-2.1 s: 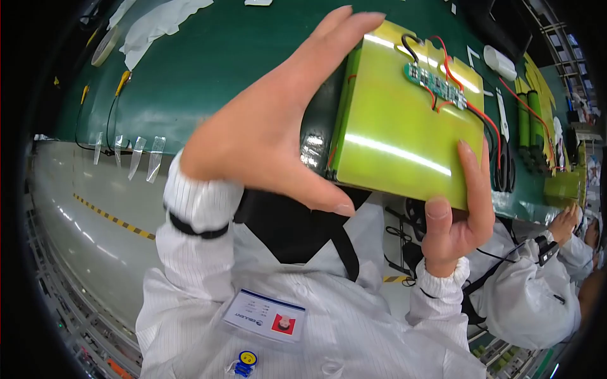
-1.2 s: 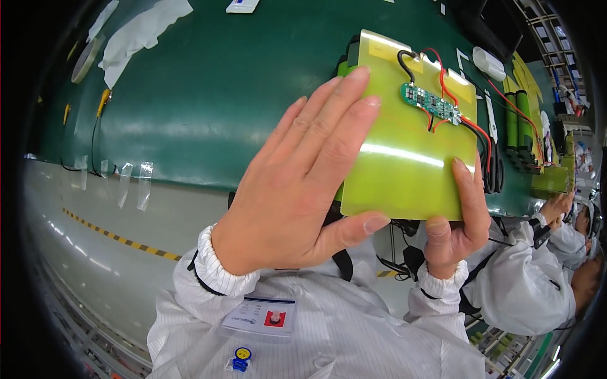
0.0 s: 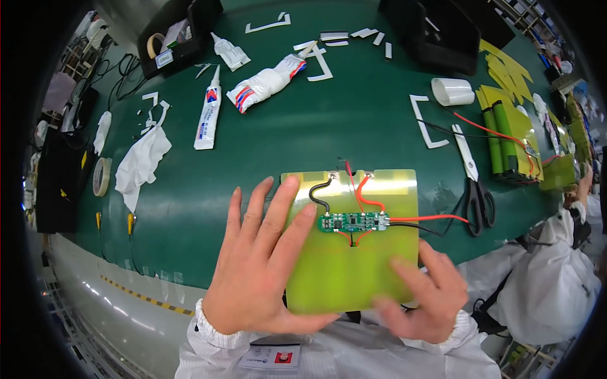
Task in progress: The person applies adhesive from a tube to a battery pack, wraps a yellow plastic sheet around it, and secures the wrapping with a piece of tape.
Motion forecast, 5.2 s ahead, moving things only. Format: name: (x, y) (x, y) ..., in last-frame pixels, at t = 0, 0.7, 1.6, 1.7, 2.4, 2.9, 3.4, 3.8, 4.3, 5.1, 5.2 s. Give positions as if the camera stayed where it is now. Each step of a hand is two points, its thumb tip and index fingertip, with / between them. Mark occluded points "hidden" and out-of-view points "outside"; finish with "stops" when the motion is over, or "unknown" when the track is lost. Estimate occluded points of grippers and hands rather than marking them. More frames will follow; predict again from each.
green battery pack with yellow sheet and circuit board: (351, 242) (345, 245) (352, 243) (351, 242) (356, 230) (350, 223) (350, 237) (351, 243) (350, 238) stops
left hand: (330, 310)/(313, 204) (333, 314)/(318, 208) (331, 310)/(323, 203) (328, 309)/(322, 201) (332, 306)/(316, 195) (325, 288)/(310, 188) (316, 294)/(280, 200) (304, 278)/(280, 231) (315, 295)/(294, 225) (317, 296)/(305, 238) (317, 299)/(306, 239)
right hand: (377, 299)/(396, 264) (374, 215)/(397, 172) (399, 172)/(403, 181) (403, 175)/(400, 172) (391, 161)/(390, 156) (387, 155)/(387, 147) (456, 202)/(455, 185) (386, 287)/(400, 266) (386, 286)/(405, 240) (392, 275)/(393, 236) (391, 276)/(395, 232)

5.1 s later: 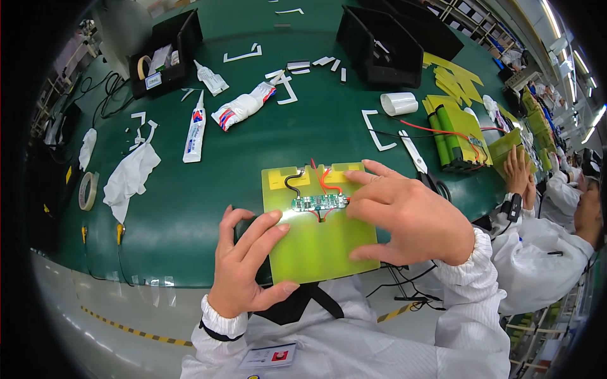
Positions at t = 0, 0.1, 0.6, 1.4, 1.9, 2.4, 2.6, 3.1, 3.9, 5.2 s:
green battery pack with yellow sheet and circuit board: (320, 223) (320, 222) (318, 226) (318, 220) (302, 215) (311, 215) (318, 216) (331, 214) (315, 212) (298, 216)
large white Kafuter adhesive tube wrapped in cloth: (245, 105) (245, 105) (245, 105) (245, 105) (245, 105) (245, 105) (245, 105) (245, 105) (503, 77) (408, 257)
left hand: (298, 281)/(283, 229) (299, 283)/(283, 230) (308, 283)/(289, 221) (293, 275)/(271, 173) (274, 271)/(249, 170) (283, 266)/(261, 170) (291, 260)/(265, 173) (310, 261)/(279, 173) (290, 264)/(264, 166) (294, 285)/(242, 166)
right hand: (359, 252)/(354, 217) (359, 253)/(356, 214) (358, 261)/(375, 221) (353, 252)/(364, 216) (392, 241)/(393, 227) (406, 161)/(402, 148) (304, 134)/(298, 121) (269, 101)/(254, 95) (448, 76)/(450, 61) (395, 262)/(405, 236)

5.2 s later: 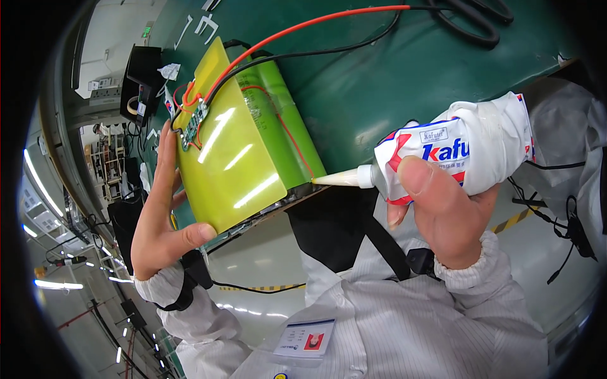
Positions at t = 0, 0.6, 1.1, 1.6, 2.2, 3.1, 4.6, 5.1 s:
green battery pack with yellow sheet and circuit board: (242, 142) (245, 138) (247, 140) (247, 142) hidden hidden (245, 139) (230, 147)
large white Kafuter adhesive tube wrapped in cloth: (451, 152) (455, 153) (455, 153) (458, 158) (456, 160) (457, 156) (469, 159) (515, 123)
right hand: (403, 171)/(425, 105) (410, 165)/(438, 94) (403, 174)/(433, 100) (404, 179)/(439, 106) (401, 176)/(433, 115) (402, 169)/(424, 119) (421, 174)/(435, 139) (518, 110)/(494, 94)

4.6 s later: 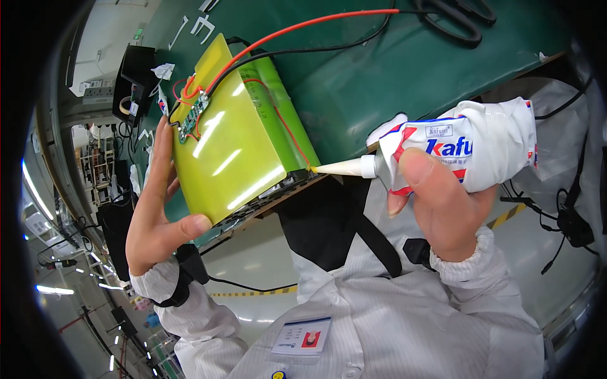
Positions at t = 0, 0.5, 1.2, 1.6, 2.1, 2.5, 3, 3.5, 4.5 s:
large white Kafuter adhesive tube wrapped in cloth: (453, 149) (494, 112) (271, 340) (140, 349) (258, 337) (269, 299) (264, 281) (262, 276) (262, 276)
left hand: (205, 227)/(167, 128) (219, 210)/(157, 157) (187, 130)/(188, 113) (245, 255)/(241, 254) (333, 205)/(339, 201) (260, 301)/(276, 266) (252, 266)/(280, 270) (248, 248)/(271, 257) (244, 254)/(268, 263)
right hand: (408, 162)/(421, 130) (495, 97)/(472, 84) (237, 299)/(250, 280) (180, 306)/(162, 285) (249, 269)/(249, 281) (280, 283)/(251, 282) (260, 272)/(277, 271) (253, 256)/(280, 268) (263, 256)/(287, 276)

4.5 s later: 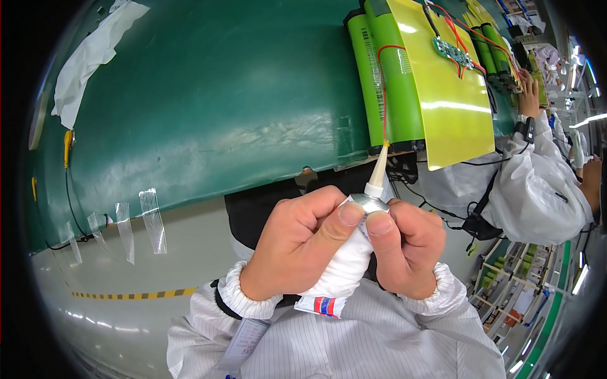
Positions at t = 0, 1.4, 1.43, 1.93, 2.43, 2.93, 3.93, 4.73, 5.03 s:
large white Kafuter adhesive tube wrapped in cloth: (346, 251) (349, 255) (349, 255) (345, 253) (345, 255) (345, 257) (333, 253) (343, 247) (345, 245)
left hand: (360, 212)/(346, 232) (369, 218)/(346, 231) (370, 219)/(346, 232) (366, 215)/(343, 230) (365, 217)/(342, 233) (366, 218)/(346, 232) (347, 209)/(346, 230) (353, 202)/(365, 220) (351, 196)/(368, 213)

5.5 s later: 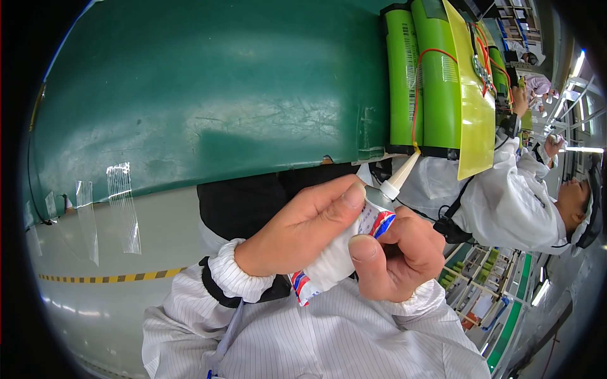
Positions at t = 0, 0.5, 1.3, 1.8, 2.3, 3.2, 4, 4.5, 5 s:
large white Kafuter adhesive tube wrapped in cloth: (340, 248) (337, 249) (345, 247) (345, 248) (344, 249) (335, 254) (327, 251) (359, 241) (378, 257)
left hand: (356, 190)/(377, 201) (348, 186)/(356, 219) (367, 197)/(355, 221) (369, 201)/(351, 222) (368, 202)/(354, 224) (355, 190)/(363, 222) (335, 176)/(372, 229) (366, 225)/(361, 203) (394, 268)/(352, 231)
right hand: (336, 240)/(373, 247) (330, 242)/(365, 245) (357, 223)/(383, 249) (362, 224)/(384, 250) (362, 225)/(383, 250) (347, 231)/(376, 251) (331, 265)/(355, 271) (343, 273)/(366, 279) (392, 219)/(414, 223)

